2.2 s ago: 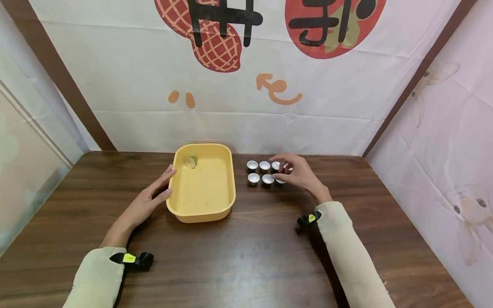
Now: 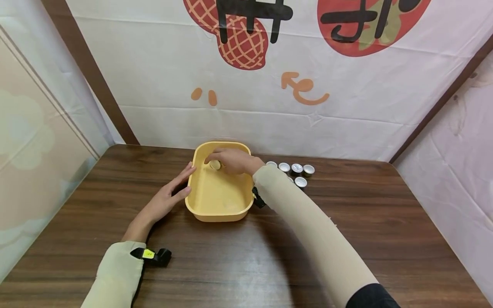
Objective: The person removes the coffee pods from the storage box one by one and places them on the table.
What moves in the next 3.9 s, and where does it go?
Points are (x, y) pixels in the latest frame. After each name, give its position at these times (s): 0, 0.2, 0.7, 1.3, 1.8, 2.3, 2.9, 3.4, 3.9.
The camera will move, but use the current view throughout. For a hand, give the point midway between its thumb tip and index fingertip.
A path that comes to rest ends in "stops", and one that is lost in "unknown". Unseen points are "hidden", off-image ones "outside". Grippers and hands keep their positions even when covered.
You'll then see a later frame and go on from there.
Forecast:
coffee pod with silver lid: (215, 165) (217, 166) (221, 170) (222, 171) (225, 165) (243, 157) (282, 163) (313, 170) (319, 180)
right hand: (205, 167) (205, 167) (210, 173) (211, 173) (214, 168) (230, 159) (269, 163) (299, 169) (306, 179)

